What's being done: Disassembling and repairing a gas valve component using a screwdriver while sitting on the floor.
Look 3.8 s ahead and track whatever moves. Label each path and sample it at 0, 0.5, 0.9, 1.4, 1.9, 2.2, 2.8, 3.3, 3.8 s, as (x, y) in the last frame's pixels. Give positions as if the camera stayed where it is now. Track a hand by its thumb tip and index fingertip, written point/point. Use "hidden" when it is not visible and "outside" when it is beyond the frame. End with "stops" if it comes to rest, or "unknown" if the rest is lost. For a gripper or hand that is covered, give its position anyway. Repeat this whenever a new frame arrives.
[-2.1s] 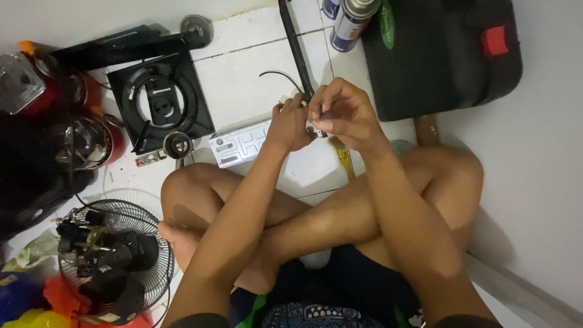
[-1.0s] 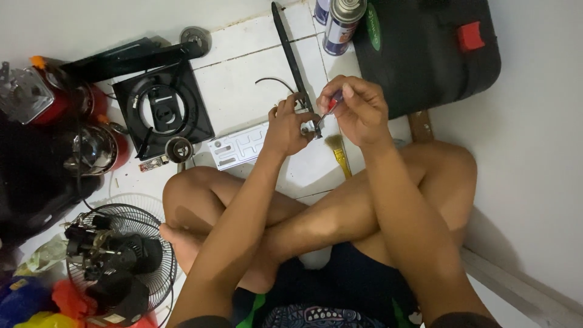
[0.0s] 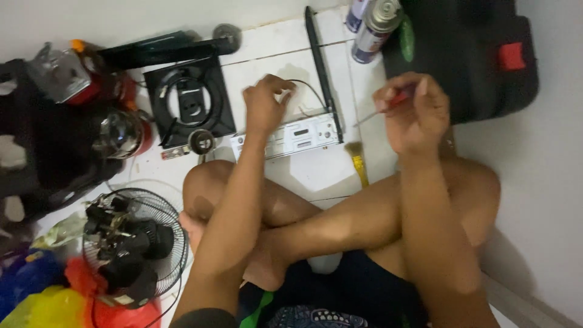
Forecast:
red-handled screwdriver: (386, 108) (386, 110) (384, 110) (349, 109) (388, 125) (403, 129) (389, 104) (404, 103) (402, 104)
long black stove panel with wire: (322, 75) (322, 75) (322, 75) (326, 72) (329, 66) (343, 68) (340, 56) (341, 51) (338, 55)
metal tray with gas valve: (287, 138) (287, 138) (287, 138) (285, 139) (283, 134) (282, 130) (263, 98) (294, 80) (301, 81)
left hand: (289, 95)/(293, 93) (213, 109)/(212, 111) (231, 102)/(224, 96) (312, 149)/(307, 103) (308, 142)/(310, 109) (306, 139)/(309, 102) (255, 96)/(241, 73) (270, 93)/(267, 87) (280, 93)/(282, 91)
right hand: (427, 84)/(400, 85) (433, 78)/(407, 79) (401, 77)/(387, 78) (333, 111)/(344, 110) (345, 99)/(349, 105) (359, 94)/(363, 98) (371, 96)/(369, 103) (386, 94)/(378, 103) (383, 93)/(376, 103)

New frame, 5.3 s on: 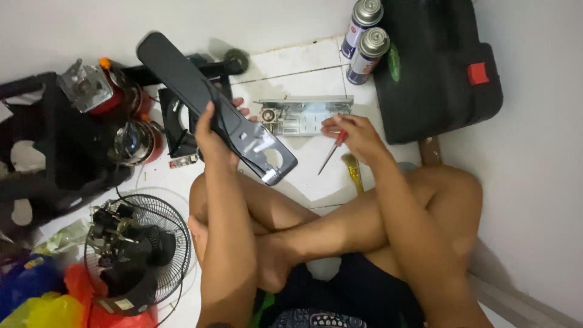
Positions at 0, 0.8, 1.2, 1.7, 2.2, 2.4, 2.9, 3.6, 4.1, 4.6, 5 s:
red-handled screwdriver: (334, 149) (325, 166) (325, 168) (340, 149) (341, 151) (334, 158) (343, 146) (336, 138) (335, 145) (331, 141) (335, 139)
long black stove panel with wire: (217, 109) (230, 140) (221, 137) (224, 134) (227, 133) (226, 133) (227, 134) (238, 136) (240, 137) (259, 115) (264, 123)
metal tray with gas valve: (305, 118) (305, 118) (305, 118) (305, 118) (305, 118) (305, 118) (305, 118) (296, 123) (268, 137) stops
left hand: (202, 97)/(233, 95) (237, 139)/(231, 132) (222, 137)/(224, 132) (225, 136)/(225, 130) (229, 137)/(230, 130) (230, 137)/(231, 129) (231, 137)/(232, 131) (234, 137)/(249, 135) (236, 136)/(252, 134) (248, 119)/(268, 114) (247, 122)/(278, 123)
right hand: (334, 117)/(328, 123) (322, 171)/(323, 164) (327, 171)/(330, 171) (343, 153)/(345, 150) (343, 156)/(344, 154) (339, 162)/(341, 158) (348, 150)/(352, 148) (343, 146)/(344, 143) (338, 149)/(340, 146) stops

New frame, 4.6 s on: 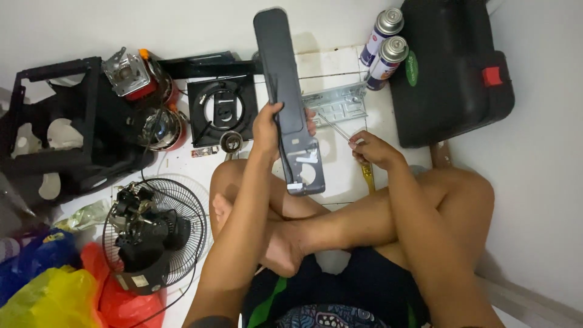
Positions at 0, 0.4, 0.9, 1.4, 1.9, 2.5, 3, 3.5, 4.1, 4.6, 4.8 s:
red-handled screwdriver: (346, 137) (350, 135) (347, 133) (349, 134) (350, 131) (353, 122) (356, 127) (352, 125) (346, 135) (352, 134) (353, 131)
long black stove panel with wire: (288, 102) (292, 110) (294, 119) (314, 116) (317, 115) (284, 97) (290, 99) (288, 99) (289, 99) (295, 100) (300, 101)
left hand: (279, 104)/(295, 102) (278, 107)/(305, 111) (286, 115)/(294, 101) (298, 142)/(312, 97) (296, 140)/(312, 105) (274, 126)/(275, 87) (279, 127)/(280, 88) (276, 127)/(276, 90) (275, 126)/(278, 89) (284, 125)/(288, 88) (290, 124)/(296, 91)
right hand: (352, 147)/(351, 144) (351, 143)/(352, 142) (352, 142)/(350, 139) (353, 139)/(353, 138) (354, 139)/(354, 137) (354, 130)/(353, 126) (355, 132)/(353, 127) (352, 131)/(350, 125) (349, 142)/(346, 139) (352, 139)/(349, 134) (354, 132)/(353, 128)

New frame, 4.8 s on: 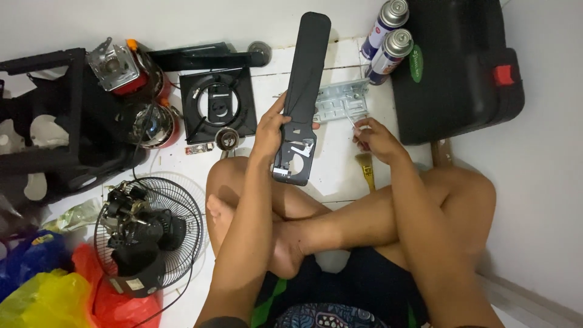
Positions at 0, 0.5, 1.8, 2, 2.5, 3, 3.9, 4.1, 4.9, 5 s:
red-handled screwdriver: (354, 128) (350, 123) (347, 124) (354, 113) (367, 106) (364, 102) (369, 102) (364, 105) (361, 104) (366, 103)
long black stove panel with wire: (302, 98) (296, 114) (313, 112) (312, 114) (318, 121) (325, 123) (317, 113) stops
left hand: (292, 122)/(297, 87) (296, 122)/(294, 101) (285, 107)/(310, 105) (288, 111)/(312, 109) (300, 118)/(321, 124) (320, 136)/(328, 120) (318, 128)/(317, 109) (314, 121)/(318, 109) stops
right hand: (355, 129)/(354, 125) (353, 138)/(351, 129) (354, 130)/(353, 128) (358, 123)/(356, 121) (367, 111)/(367, 111) stops

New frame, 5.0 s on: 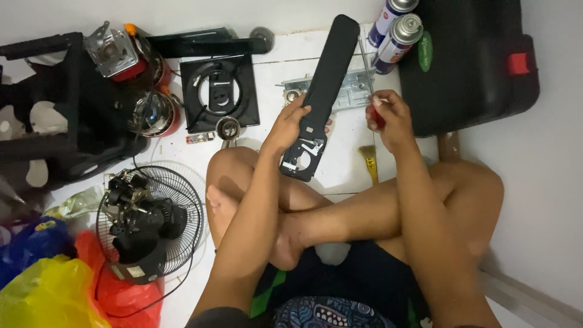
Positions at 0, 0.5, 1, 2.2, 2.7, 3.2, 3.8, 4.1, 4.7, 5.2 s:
red-handled screwdriver: (371, 89) (361, 99) (337, 133) (336, 138) (330, 137) (331, 145) (322, 137) (319, 139) (319, 137) (323, 135)
long black stove panel with wire: (320, 97) (317, 89) (282, 75) (281, 82) (284, 79) (282, 79) (279, 79) (278, 79) (275, 78) (283, 80)
left hand: (314, 111)/(322, 96) (309, 107)/(319, 94) (281, 90)/(274, 74) (294, 101)/(260, 60) (297, 105)/(267, 60) (295, 102)/(264, 61) (292, 103)/(266, 62) (290, 102)/(265, 63) (288, 101)/(261, 62) (295, 104)/(267, 61)
right hand: (375, 98)/(372, 97) (365, 109)/(366, 110) (348, 136)/(348, 134) (343, 159)/(345, 147) (336, 152)/(336, 144) (335, 159)/(335, 151) (326, 156)/(326, 148) (321, 158)/(322, 149) (326, 156)/(325, 147) (329, 155)/(329, 146)

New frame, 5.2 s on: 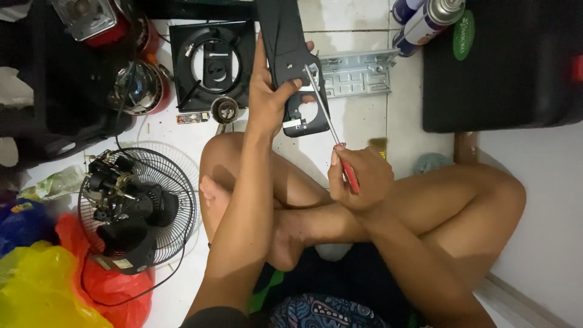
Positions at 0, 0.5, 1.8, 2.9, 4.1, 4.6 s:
red-handled screwdriver: (332, 132) (403, 122) (383, 112) (324, 156) (319, 153) (318, 154)
long black stove panel with wire: (286, 55) (316, 59) (354, 90) (292, 53) (283, 53) (282, 54)
left hand: (298, 87)/(267, 26) (300, 103)/(297, 35) (314, 134)/(333, 83) (291, 84)/(277, 35) (280, 73)/(270, 41) (280, 72)/(271, 41)
right hand: (336, 156)/(339, 147) (437, 115)/(436, 110) (419, 97)/(408, 99) (325, 166)/(324, 169) (319, 169)/(317, 163) (319, 170)/(315, 165)

